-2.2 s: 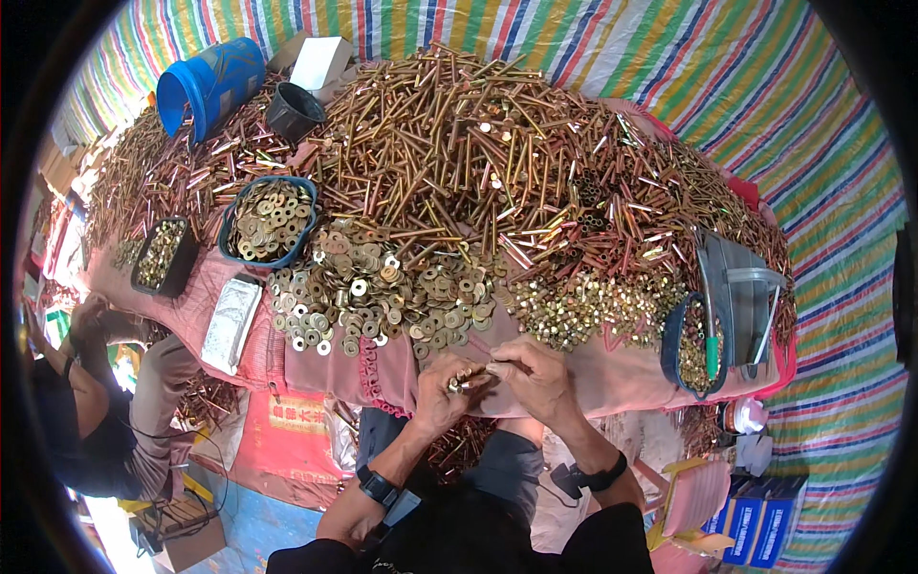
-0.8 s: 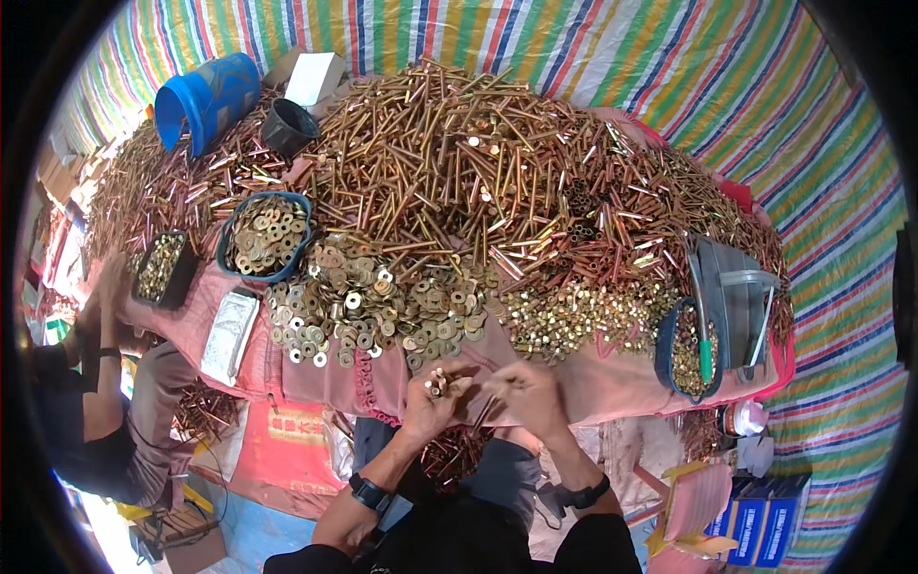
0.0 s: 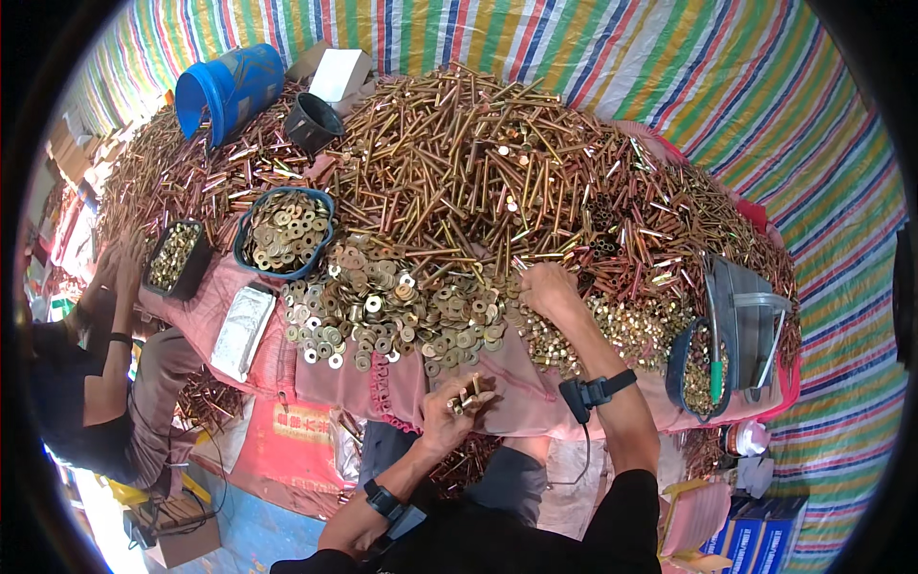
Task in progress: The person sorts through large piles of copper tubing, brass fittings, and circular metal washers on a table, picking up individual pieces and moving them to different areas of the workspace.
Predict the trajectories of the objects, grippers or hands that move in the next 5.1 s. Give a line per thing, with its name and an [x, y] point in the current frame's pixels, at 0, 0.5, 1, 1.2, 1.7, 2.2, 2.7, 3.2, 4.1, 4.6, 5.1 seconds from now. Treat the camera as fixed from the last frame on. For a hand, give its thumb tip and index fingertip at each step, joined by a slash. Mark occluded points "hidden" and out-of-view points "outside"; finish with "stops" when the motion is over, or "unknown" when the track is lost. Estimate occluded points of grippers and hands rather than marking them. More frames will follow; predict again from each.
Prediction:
copper-coloured sleeve tube: hidden hidden hidden hidden [525, 323] [495, 376] [491, 377] hidden hidden hidden hidden
right hand: [527, 297]/[529, 290] [484, 370]/[484, 375] [542, 297]/[564, 296] [539, 298]/[560, 295] [541, 310]/[549, 307] [503, 363]/[514, 352] [500, 360]/[515, 351] [520, 326]/[523, 321] [490, 375]/[485, 362] [481, 382]/[484, 370] [477, 386]/[478, 371]

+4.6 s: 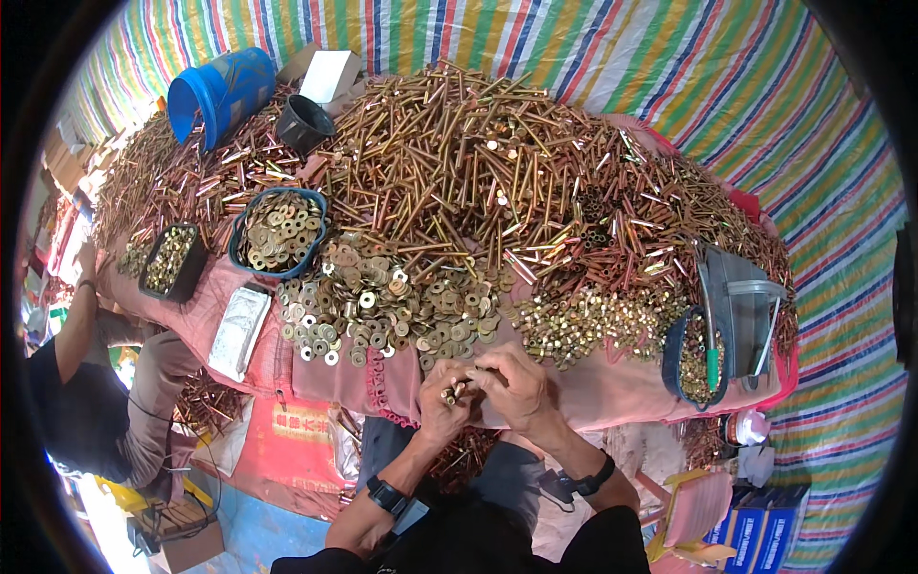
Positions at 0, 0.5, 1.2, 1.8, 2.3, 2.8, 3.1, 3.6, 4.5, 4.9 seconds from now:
bunch of brass-coloured bolts: [453, 392] [447, 389] [448, 391] [448, 395] [457, 400] [453, 386] [457, 386] [465, 388] [473, 385] [477, 385]
assembled sleeve anchor bolt: [472, 383] [469, 380] [473, 385] [472, 388] [495, 385] hidden hidden hidden hidden hidden
left hand: [473, 385]/[476, 372] [472, 388]/[468, 380] [474, 389]/[467, 384] [475, 389]/[469, 384] [481, 394]/[477, 392] [471, 379]/[473, 360] [474, 378]/[478, 358] [478, 380]/[485, 357] [474, 392]/[470, 342] [474, 395]/[485, 354]
right hand: [476, 374]/[478, 362] [472, 379]/[472, 363] [464, 390]/[482, 374] [467, 393]/[482, 381] [481, 384]/[505, 381] [514, 294]/[515, 291] [511, 282]/[515, 279] [517, 309]/[520, 319] [523, 292]/[525, 298] [514, 272]/[527, 275]

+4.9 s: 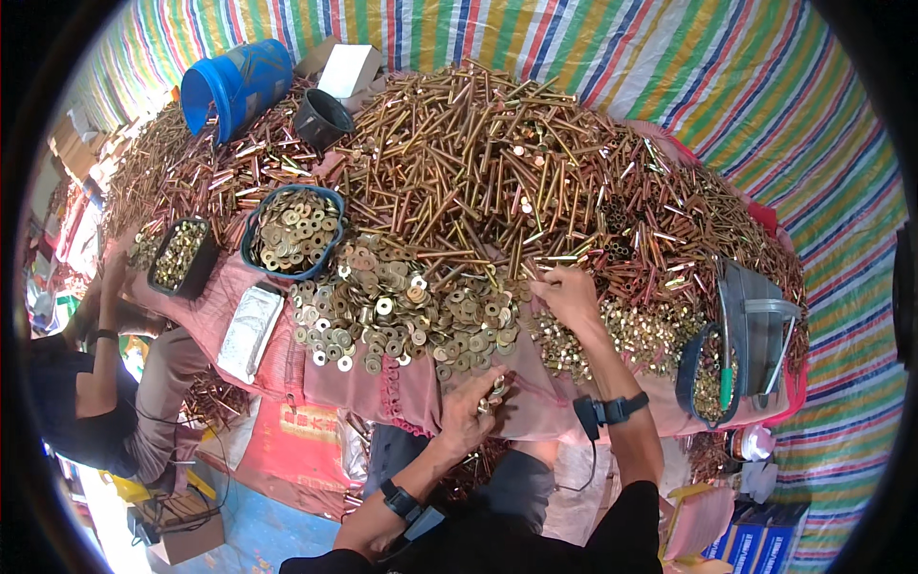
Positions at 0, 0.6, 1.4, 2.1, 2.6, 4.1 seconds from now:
copper-coloured sleeve tube: [534, 274] [514, 361] hidden hidden hidden hidden
left hand: [489, 405]/[502, 365] [494, 400]/[503, 362] [493, 390]/[493, 366] [493, 392]/[497, 368] [490, 398]/[500, 377] [500, 403]/[503, 386]
right hand: [534, 281]/[547, 284] [507, 374]/[527, 326] [535, 312]/[540, 307] [499, 385]/[496, 370] [500, 389]/[495, 383] [498, 396]/[506, 384]

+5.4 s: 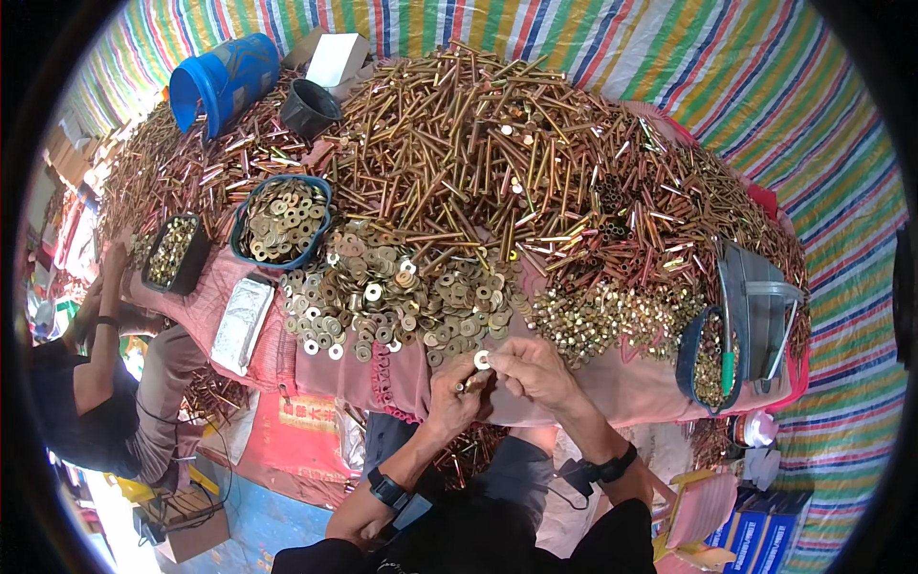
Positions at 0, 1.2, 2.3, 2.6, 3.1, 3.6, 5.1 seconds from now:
left hand: [482, 375]/[490, 364] [487, 375]/[490, 349] [478, 375]/[473, 335] [483, 375]/[483, 339] [485, 372]/[487, 345] [486, 375]/[487, 349] [484, 375]/[485, 361]
right hand: [489, 355]/[491, 369] [497, 350]/[524, 301] [535, 290]/[539, 290] [511, 333]/[504, 324] [501, 362]/[499, 347] [494, 363]/[490, 338] [477, 369]/[495, 363]

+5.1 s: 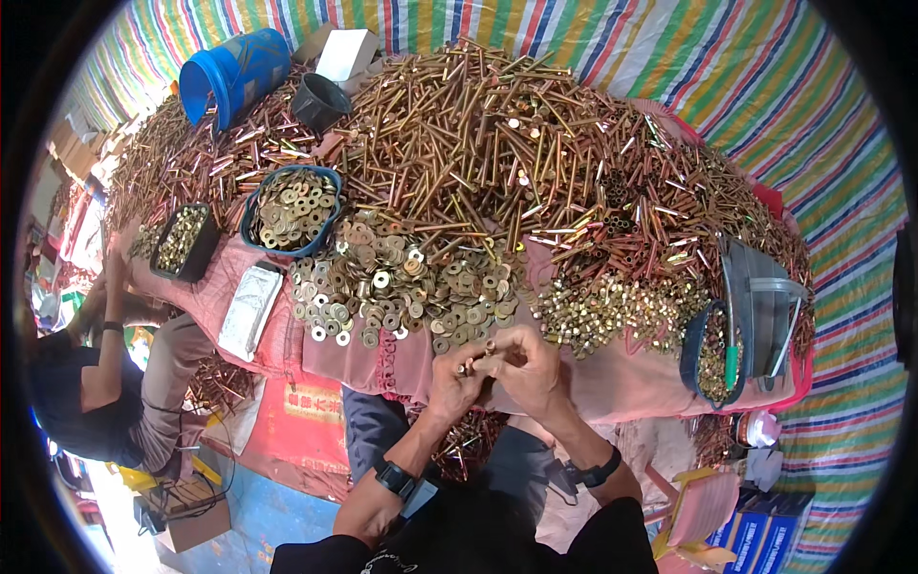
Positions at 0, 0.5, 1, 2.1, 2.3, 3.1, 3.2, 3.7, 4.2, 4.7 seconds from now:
assembled sleeve anchor bolt: [486, 353] [489, 357] [494, 362] [500, 378] stops
long brass-coloured bolts: hidden hidden hidden [514, 238] [510, 267] [503, 361] hidden hidden hidden hidden
right hand: [483, 357]/[500, 351] [478, 355]/[499, 348] [483, 358]/[492, 345] [508, 258]/[522, 270] [505, 289]/[523, 304] [511, 349]/[513, 345] [488, 350]/[489, 347] [526, 256]/[526, 249] [524, 283]/[527, 302] [514, 328]/[516, 331]

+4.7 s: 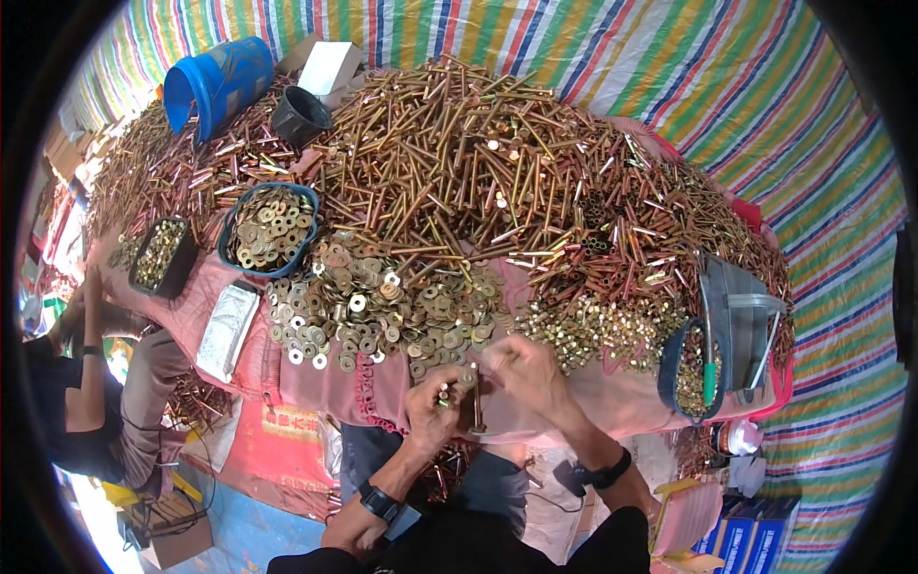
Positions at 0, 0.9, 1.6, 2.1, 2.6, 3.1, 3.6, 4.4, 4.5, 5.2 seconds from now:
right hand: [491, 351]/[493, 354] [532, 284]/[536, 277] [480, 371]/[478, 323] [486, 355]/[486, 337] [520, 300]/[522, 296] [474, 370]/[468, 355] [476, 376]/[468, 354] [476, 373]/[472, 360] [475, 375]/[470, 359] [466, 378]/[473, 361]

